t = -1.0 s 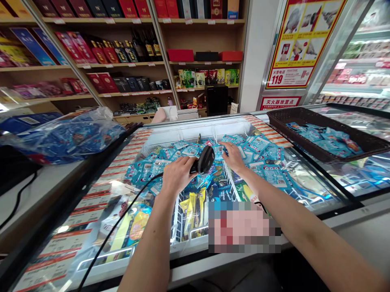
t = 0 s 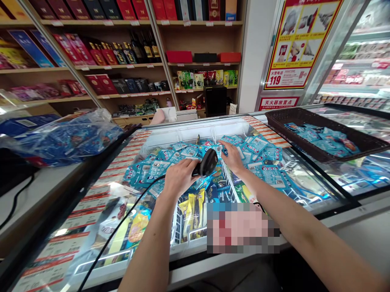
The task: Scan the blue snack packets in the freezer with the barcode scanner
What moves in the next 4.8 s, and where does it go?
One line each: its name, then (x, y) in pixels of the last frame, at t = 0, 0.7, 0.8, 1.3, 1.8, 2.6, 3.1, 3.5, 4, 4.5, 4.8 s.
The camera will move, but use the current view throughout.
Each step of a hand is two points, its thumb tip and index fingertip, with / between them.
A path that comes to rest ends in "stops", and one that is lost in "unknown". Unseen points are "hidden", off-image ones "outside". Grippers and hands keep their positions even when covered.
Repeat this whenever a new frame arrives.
black barcode scanner: (207, 164) (207, 164) (207, 164) (182, 153) (173, 153) (178, 154) (181, 154) (190, 159) (199, 165) stops
blue snack packet: hidden hidden hidden hidden hidden (200, 163) (204, 158) (213, 150) stops
left hand: (198, 175)/(199, 163) (199, 174)/(199, 163) (198, 175)/(199, 163) (181, 165)/(176, 157) (175, 163)/(169, 157) (178, 165)/(172, 159) (181, 165)/(174, 158) (186, 170)/(183, 160) (192, 176)/(192, 165) stops
right hand: (224, 153)/(218, 141) (225, 153)/(219, 141) (225, 153)/(219, 141) (226, 151)/(222, 148) (214, 160)/(209, 153) (210, 168)/(203, 163) (210, 163)/(211, 152) (220, 152)/(219, 146) (222, 149)/(221, 143) stops

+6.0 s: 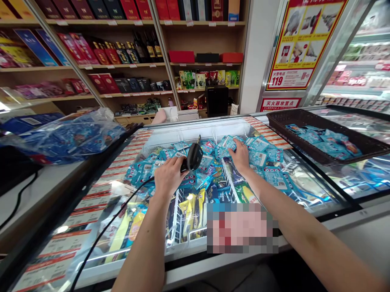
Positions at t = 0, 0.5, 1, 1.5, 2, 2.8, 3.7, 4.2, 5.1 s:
black barcode scanner: (193, 158) (192, 158) (192, 158) (189, 156) (188, 156) (197, 161) (200, 165) (197, 162) (178, 153)
blue snack packet: hidden hidden hidden (204, 164) (210, 161) (217, 147) (216, 149) (219, 146) (228, 146)
left hand: (187, 170)/(186, 160) (188, 169)/(185, 160) (188, 168)/(185, 159) (186, 167)/(181, 158) (185, 167)/(181, 158) (190, 173)/(190, 162) (193, 174)/(193, 164) (191, 173)/(190, 163) (178, 165)/(171, 157)
right hand: (230, 148)/(233, 139) (226, 152)/(224, 150) (215, 162)/(209, 153) (213, 169)/(207, 163) (212, 171)/(215, 154) (225, 150)/(222, 140) (224, 151)/(223, 144) (227, 148)/(225, 140) (221, 156)/(221, 155)

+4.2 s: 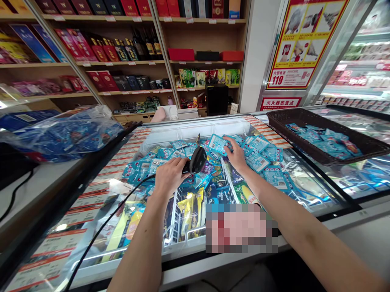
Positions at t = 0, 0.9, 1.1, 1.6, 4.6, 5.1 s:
black barcode scanner: (196, 161) (176, 152) (174, 153) (171, 151) (210, 167) (199, 160)
blue snack packet: (218, 144) (227, 145) (225, 143) hidden hidden hidden
left hand: (189, 172)/(188, 162) (176, 164)/(169, 156) (174, 164)/(167, 156) (170, 164)/(164, 156) (203, 176)/(202, 166) (192, 172)/(192, 162)
right hand: (226, 147)/(224, 139) (220, 155)/(220, 154) (215, 156)/(212, 151) (200, 164)/(197, 158) (236, 149)/(236, 145) (234, 151)/(236, 142)

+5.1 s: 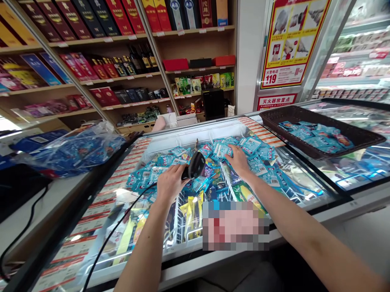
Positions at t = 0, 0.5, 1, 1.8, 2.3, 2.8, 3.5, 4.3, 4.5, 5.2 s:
black barcode scanner: (194, 165) (174, 163) (161, 165) (163, 167) (184, 173) (190, 177) (191, 176) (176, 168) (175, 168) (170, 166)
blue snack packet: hidden hidden hidden (193, 167) (214, 157) (214, 157) (213, 157) (220, 159) stops
left hand: (189, 177)/(187, 167) (172, 175)/(168, 166) (158, 178)/(154, 169) (160, 179)/(157, 171) (177, 185)/(177, 174) (183, 186)/(184, 176) (184, 186)/(184, 176) (171, 180)/(169, 171) (170, 180)/(168, 171) (168, 178)/(163, 170)
right hand: (227, 154)/(228, 145) (225, 159)/(222, 154) (205, 170)/(201, 163) (200, 169)/(205, 164) (223, 158)/(224, 153) (223, 158)/(224, 153) (223, 157)/(223, 151) (221, 162)/(221, 158) (221, 162)/(222, 159) (202, 193)/(190, 181)

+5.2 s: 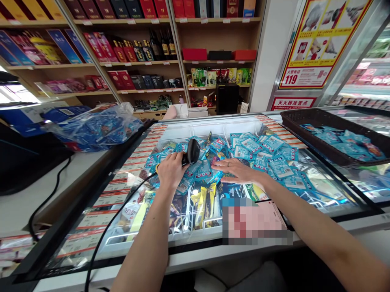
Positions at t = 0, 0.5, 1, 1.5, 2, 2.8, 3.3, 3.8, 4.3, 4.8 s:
black barcode scanner: (192, 152) (195, 153) (200, 156) (207, 162) (209, 163) (212, 166) (202, 158) (196, 158) (188, 164) (197, 170)
blue snack packet: (213, 174) (215, 169) (219, 161) (229, 151) (229, 150) (229, 150) (245, 143) (248, 143) hidden hidden
blue snack packet: hidden hidden hidden hidden hidden hidden hidden hidden (205, 173) (217, 168)
left hand: (189, 163)/(185, 154) (190, 164)/(188, 154) (195, 166)/(193, 157) (199, 170)/(200, 160) (202, 172)/(202, 162) (203, 174)/(205, 164) (194, 168)/(195, 157) (190, 167)/(189, 157) (183, 176)/(181, 164) (191, 182)/(190, 169)
right hand: (223, 182)/(213, 168) (223, 170)/(222, 169) (223, 170)/(224, 156) (237, 153)/(236, 147) (238, 152)/(238, 148) (238, 152)/(237, 147) (250, 143)/(249, 139) (251, 147)/(251, 145) (210, 184)/(203, 172) (221, 171)/(223, 167)

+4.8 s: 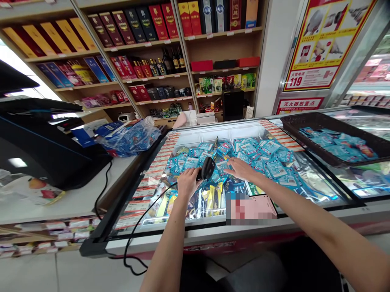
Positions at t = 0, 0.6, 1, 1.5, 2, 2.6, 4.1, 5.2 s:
black barcode scanner: (207, 170) (213, 164) (217, 168) (220, 170) (221, 170) (212, 165) (193, 165) (227, 166)
blue snack packet: (222, 168) (233, 157) (234, 158) (235, 157) (235, 157) (246, 149) hidden hidden
blue snack packet: hidden hidden hidden hidden hidden hidden (210, 175) (245, 152)
left hand: (202, 179)/(201, 169) (209, 173)/(209, 164) (212, 177)/(213, 168) (213, 180)/(214, 170) (214, 179)/(215, 170) (207, 174)/(206, 166) (190, 175)/(188, 167) (221, 174)/(221, 166)
right hand: (225, 171)/(227, 167) (238, 159)/(238, 154) (241, 158)/(241, 153) (242, 159)/(241, 153) (242, 158)/(241, 153) (250, 151)/(253, 146) (215, 182)/(216, 169) (254, 153)/(252, 148)

